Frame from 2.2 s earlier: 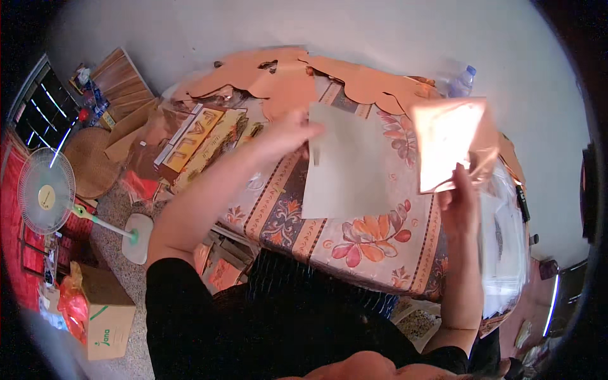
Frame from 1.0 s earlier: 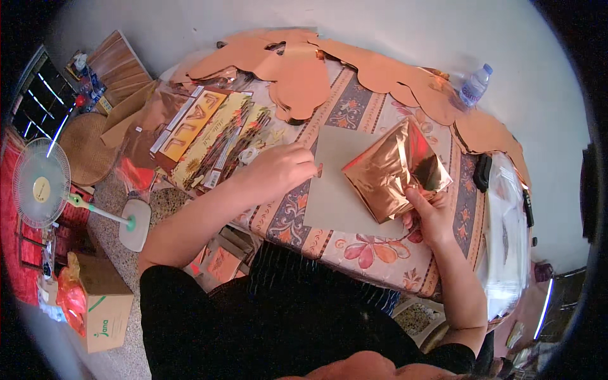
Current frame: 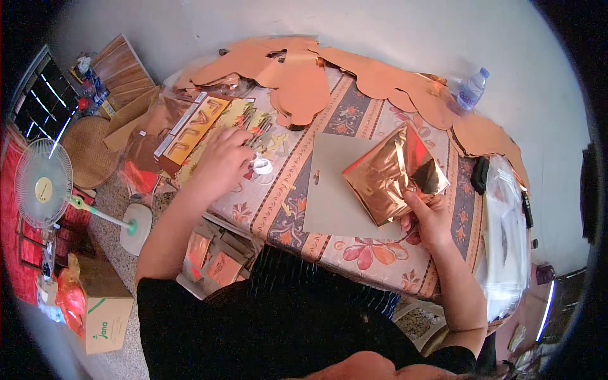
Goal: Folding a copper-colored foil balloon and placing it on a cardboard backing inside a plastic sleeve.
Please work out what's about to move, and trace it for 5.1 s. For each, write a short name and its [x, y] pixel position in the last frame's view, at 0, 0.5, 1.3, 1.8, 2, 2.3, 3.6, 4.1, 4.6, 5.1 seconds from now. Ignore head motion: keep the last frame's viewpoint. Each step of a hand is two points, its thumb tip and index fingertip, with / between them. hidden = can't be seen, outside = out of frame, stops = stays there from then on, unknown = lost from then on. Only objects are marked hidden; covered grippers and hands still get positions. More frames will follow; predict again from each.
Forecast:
copper foil balloon: [395, 175] [419, 161] [422, 163] [393, 205] [390, 204] [391, 204] [383, 203] [386, 205] [392, 207] [426, 216]
gray cardboard backing: [355, 186] [355, 186] [377, 201] [379, 202] [379, 202] [379, 202] [379, 202] [379, 202] [382, 203] [421, 209]
small white ribbon roll: [260, 165] [325, 165] [383, 205] hidden hidden hidden hidden hidden hidden hidden
left hand: [244, 161]/[246, 155] [310, 169]/[311, 164] [336, 226]/[348, 201] [341, 229]/[352, 202] [350, 219]/[355, 193] [372, 224]/[384, 199] [349, 234]/[367, 172] [358, 234]/[381, 179] [359, 236]/[384, 183] [405, 235]/[425, 188]
right hand: [408, 190]/[403, 207] [430, 179]/[425, 187] [436, 179]/[432, 189] [409, 206]/[411, 211] [404, 206]/[409, 211] [403, 208]/[407, 213] [381, 242]/[404, 181] [380, 242]/[403, 181] [456, 177]/[440, 165] [424, 201]/[431, 175]

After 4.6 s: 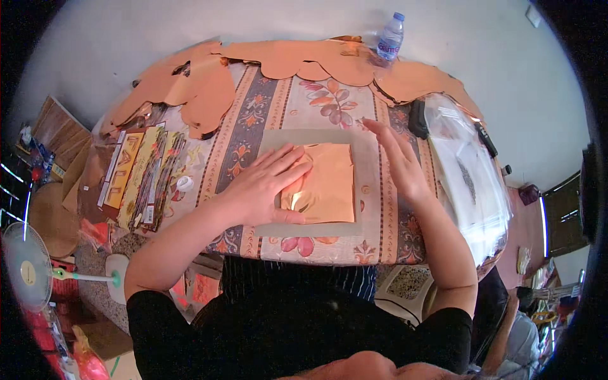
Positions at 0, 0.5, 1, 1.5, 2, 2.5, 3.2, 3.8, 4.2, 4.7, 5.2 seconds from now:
copper foil balloon: [319, 183] [363, 181] [367, 176] [368, 174] [368, 174] [368, 174] [368, 174] [368, 174] [368, 174] [368, 174] hidden
gray cardboard backing: [311, 182] [358, 175] [361, 175] [360, 173] [360, 173] [360, 173] [360, 173] [360, 173] [360, 173] [360, 173] hidden
clear plastic sleeve with warning text: hidden hidden hidden [471, 184] [475, 194] [469, 190] [259, 161] [253, 173] [252, 168] [257, 171] [261, 167]
left hand: [301, 222]/[310, 161] [352, 206]/[359, 151] [358, 170]/[359, 122] [446, 184]/[443, 184] [449, 189]/[451, 185] [442, 182]/[434, 174] [240, 180]/[243, 168] [282, 205]/[283, 165] [245, 206]/[261, 187] [326, 153]/[319, 141] [337, 201]/[343, 176]
right hand: [385, 130]/[366, 123] [361, 165]/[362, 136] [355, 171]/[366, 136] [353, 182]/[360, 138] [351, 178]/[358, 138] [354, 175]/[359, 138] [356, 169]/[366, 134] unknown

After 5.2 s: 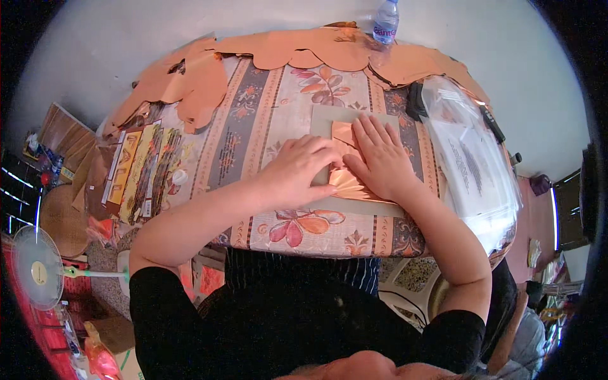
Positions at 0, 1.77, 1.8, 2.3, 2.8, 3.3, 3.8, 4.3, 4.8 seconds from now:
copper foil balloon: hidden [369, 160] [369, 160] [364, 159] [359, 160] [345, 165] stops
gray cardboard backing: hidden [361, 160] [361, 160] [356, 158] [349, 156] [336, 163] stops
clear plastic sleeve with warning text: [251, 159] [247, 169] [247, 169] [247, 169] [247, 169] [236, 171] stops
left hand: [330, 190]/[336, 165] [339, 113]/[329, 96] [339, 113]/[331, 93] [340, 105]/[331, 99] [314, 119]/[317, 87] [278, 152]/[267, 144] [272, 138]/[267, 136] [286, 160]/[281, 149] [280, 184]/[280, 171]

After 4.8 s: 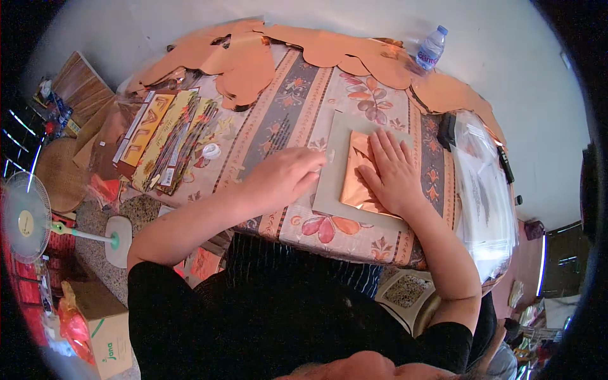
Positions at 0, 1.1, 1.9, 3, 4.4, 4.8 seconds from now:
clear plastic sleeve with warning text: [279, 156] [287, 154] [291, 153] [295, 154] [344, 166] [340, 166]
left hand: [316, 179]/[318, 167] [331, 190]/[338, 178] [335, 173]/[340, 152] [342, 159]/[349, 134] [346, 193]/[351, 132] [347, 190]/[353, 129]
right hand: [363, 167]/[377, 132] [363, 168]/[376, 133] [362, 167]/[376, 133] [361, 168]/[375, 134] [397, 222]/[405, 149] [396, 225]/[403, 150]

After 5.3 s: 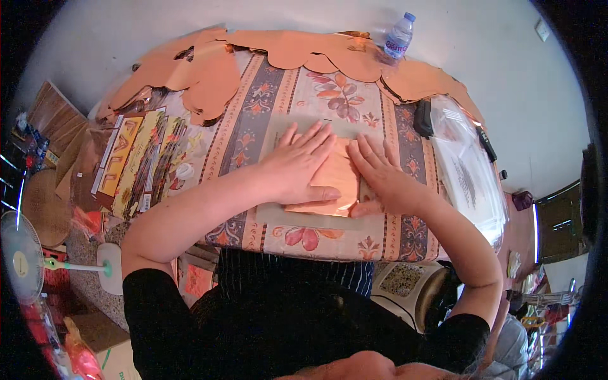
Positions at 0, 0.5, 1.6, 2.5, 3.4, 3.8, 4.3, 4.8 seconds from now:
copper foil balloon: [323, 175] [301, 172] [309, 141] [301, 134] stops
gray cardboard backing: [318, 173] [297, 171] [308, 138] [300, 130] stops
clear plastic sleeve with warning text: [309, 171] [295, 170] [308, 138] [300, 130] stops
left hand: [333, 196]/[328, 133] [329, 194]/[324, 136] [314, 212]/[323, 191] [316, 210]/[322, 195] [297, 175]/[299, 162] [299, 169]/[300, 157] [297, 167]/[295, 162] [293, 181]/[297, 164]
right hand: [352, 218]/[353, 143] [329, 215]/[336, 139] [353, 168]/[353, 154] [343, 161]/[346, 156] [354, 159]/[350, 152] [355, 158]/[350, 150] [357, 159]/[354, 152] [353, 166]/[355, 164]

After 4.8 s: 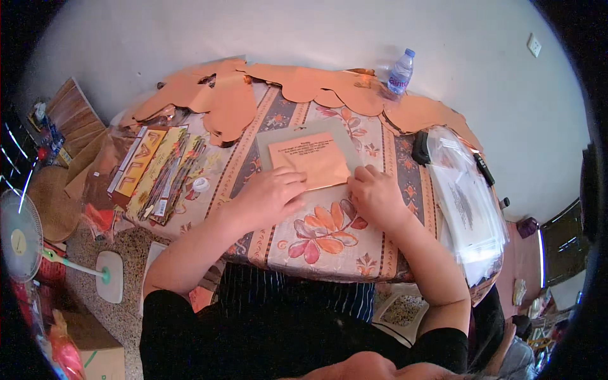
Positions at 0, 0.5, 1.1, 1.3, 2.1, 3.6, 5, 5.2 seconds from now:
copper foil balloon: [309, 162] [310, 168] [310, 169] [310, 169] [311, 169] [311, 170] [324, 171] [324, 171]
gray cardboard backing: [309, 159] [310, 163] [311, 165] [311, 164] [312, 165] [311, 166] [322, 167] [323, 167]
clear plastic sleeve with warning text: [309, 159] [310, 163] [311, 165] [311, 164] [312, 165] [311, 166] [322, 167] [323, 167]
left hand: [300, 202]/[304, 187] [318, 206]/[325, 178] [330, 202]/[341, 173] [331, 202]/[341, 172] [337, 199]/[344, 172] [331, 201]/[341, 174] [321, 195]/[326, 158] [322, 195]/[324, 157]
right hand: [356, 191]/[357, 189] [351, 197]/[354, 193] [366, 203]/[370, 201] [432, 156]/[434, 159] [452, 163]/[455, 160] [366, 201]/[377, 196] [372, 193]/[368, 180] [334, 219]/[330, 207]

